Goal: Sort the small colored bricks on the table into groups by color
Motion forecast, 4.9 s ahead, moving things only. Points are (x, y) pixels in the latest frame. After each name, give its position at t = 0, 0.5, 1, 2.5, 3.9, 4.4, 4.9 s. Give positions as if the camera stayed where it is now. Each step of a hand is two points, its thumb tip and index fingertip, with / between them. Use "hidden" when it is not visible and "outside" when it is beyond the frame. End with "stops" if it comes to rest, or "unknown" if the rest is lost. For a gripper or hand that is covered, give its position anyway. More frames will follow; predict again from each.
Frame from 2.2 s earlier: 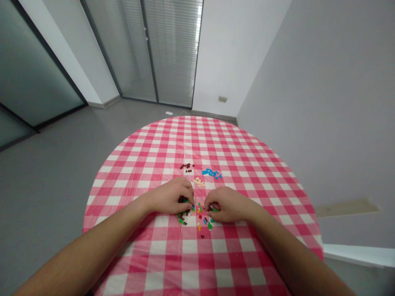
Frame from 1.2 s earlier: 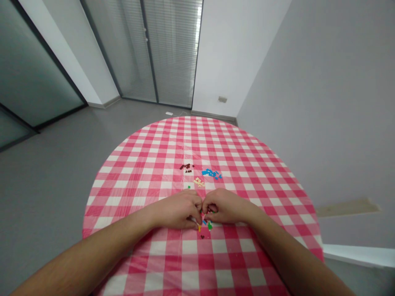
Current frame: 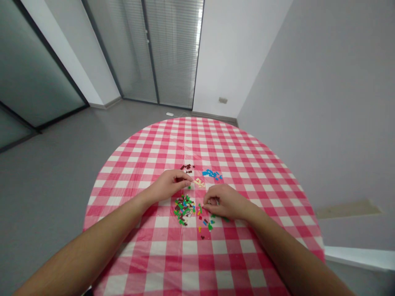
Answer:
small dark brown brick: (191, 181) (190, 181) (189, 181) (188, 174) stops
small beige brick: (204, 206) (207, 185) (208, 186) (203, 187) (201, 186) (201, 186) hidden
small beige brick: hidden hidden hidden hidden (190, 204) (190, 201) (197, 191)
left hand: (190, 183)/(192, 182) (188, 185)/(190, 184) (188, 185)/(190, 185) (187, 180)/(188, 181) (185, 205)/(193, 211) (185, 201)/(190, 206) (196, 191)/(188, 188)
right hand: (208, 205)/(207, 207) (210, 185)/(209, 187) (211, 187)/(209, 190) (205, 190)/(203, 191) (206, 192)/(209, 199) (206, 190)/(202, 190) (201, 194)/(198, 194)

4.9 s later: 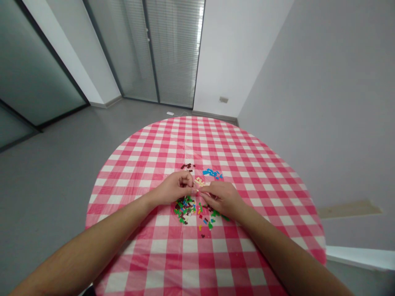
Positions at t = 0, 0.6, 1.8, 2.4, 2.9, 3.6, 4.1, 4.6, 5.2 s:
small beige brick: hidden hidden hidden hidden (194, 205) (192, 206) (195, 204) (197, 199) (198, 187)
left hand: (197, 191)/(189, 188) (198, 190)/(194, 190) (191, 189)/(192, 191) (188, 203)/(192, 208) (187, 203)/(196, 207) (190, 206)/(191, 209) (196, 205)/(193, 206) (196, 198)/(195, 202) (199, 189)/(196, 188)
right hand: (202, 194)/(199, 193) (205, 192)/(202, 192) (209, 191)/(210, 196) (204, 208)/(207, 214) (205, 213)/(197, 216) (205, 204)/(205, 209) (205, 202)/(204, 207) (207, 199)/(207, 204) (203, 191)/(199, 191)

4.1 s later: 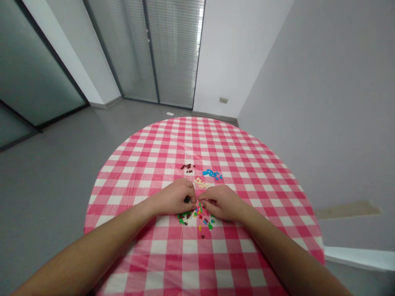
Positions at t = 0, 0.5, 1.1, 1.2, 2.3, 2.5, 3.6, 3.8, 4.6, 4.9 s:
small beige brick: (195, 205) (197, 200) (198, 188) (199, 189) (198, 195) (198, 195) (199, 196) (199, 197) (204, 190) (205, 189)
left hand: (196, 206)/(193, 207) (195, 199)/(195, 202) (198, 190)/(195, 189) (199, 191)/(195, 189) (199, 198)/(194, 197) (199, 199)/(194, 197) (198, 201)/(195, 198) (198, 200)/(194, 198) (190, 191)/(191, 191) (190, 190)/(190, 190)
right hand: (205, 203)/(204, 208) (207, 199)/(207, 205) (203, 192)/(199, 191) (203, 192)/(198, 192) (201, 198)/(202, 200) (201, 199)/(201, 200) (203, 201)/(202, 204) (202, 200)/(201, 203) (209, 193)/(211, 199) (211, 193)/(209, 197)

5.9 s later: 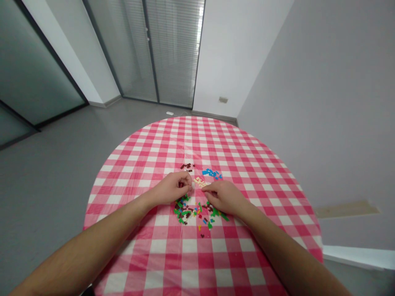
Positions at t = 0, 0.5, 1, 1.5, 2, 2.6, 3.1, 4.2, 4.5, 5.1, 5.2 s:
small beige brick: hidden hidden (198, 204) (198, 195) (200, 190) (200, 190) (203, 188) (204, 188) hidden hidden hidden
left hand: (189, 189)/(190, 189) (194, 204)/(197, 206) (196, 206)/(196, 207) (198, 196)/(196, 200) (199, 191)/(198, 194) (199, 191)/(201, 194) (195, 187)/(198, 187) (194, 186)/(195, 189) stops
right hand: (208, 193)/(205, 197) (208, 197)/(210, 204) (207, 192)/(202, 195) (206, 191)/(201, 192) (203, 193)/(198, 193) (204, 192)/(199, 192) (208, 193)/(205, 194) (209, 193)/(211, 198) (208, 192)/(207, 195) (207, 193)/(211, 199) (207, 193)/(210, 198)

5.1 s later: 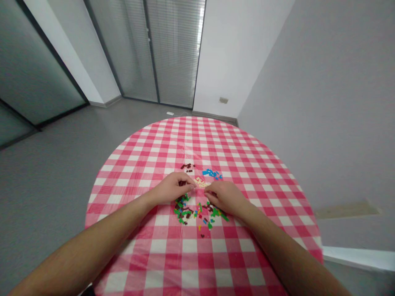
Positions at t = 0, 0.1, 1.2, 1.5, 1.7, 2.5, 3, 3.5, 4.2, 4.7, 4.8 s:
left hand: (194, 187)/(195, 190) (194, 187)/(195, 191) (193, 187)/(194, 191) (193, 186)/(194, 190) (193, 187)/(194, 190) (189, 196)/(194, 198) (187, 226)/(193, 202) (191, 222)/(193, 200) (194, 194)/(192, 194) (191, 196)/(194, 199) (190, 196)/(194, 200)
right hand: (207, 193)/(211, 199) (207, 193)/(210, 199) (212, 197)/(208, 200) (211, 196)/(204, 195) (210, 195)/(202, 192) (199, 217)/(195, 218) (198, 216)/(199, 218) (199, 214)/(199, 213) (203, 200)/(201, 203) (206, 204)/(200, 206) (207, 209)/(202, 214)

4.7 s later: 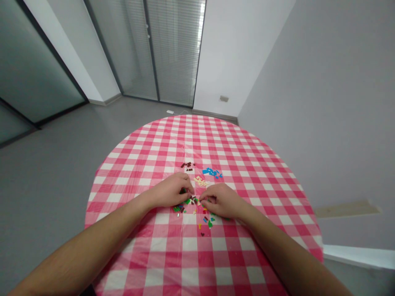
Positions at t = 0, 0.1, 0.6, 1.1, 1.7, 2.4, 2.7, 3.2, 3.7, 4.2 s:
small beige brick: (199, 203) (199, 203) (197, 208) (197, 196) (206, 184) (207, 184) (207, 183) (207, 183) hidden hidden
right hand: (206, 203)/(200, 205) (208, 208)/(202, 213) (201, 211)/(205, 215) (200, 198)/(197, 201) (209, 187)/(204, 186) (211, 185)/(208, 187) (214, 184)/(210, 185) (213, 184)/(207, 182) (211, 186)/(208, 188) (211, 187)/(205, 185)

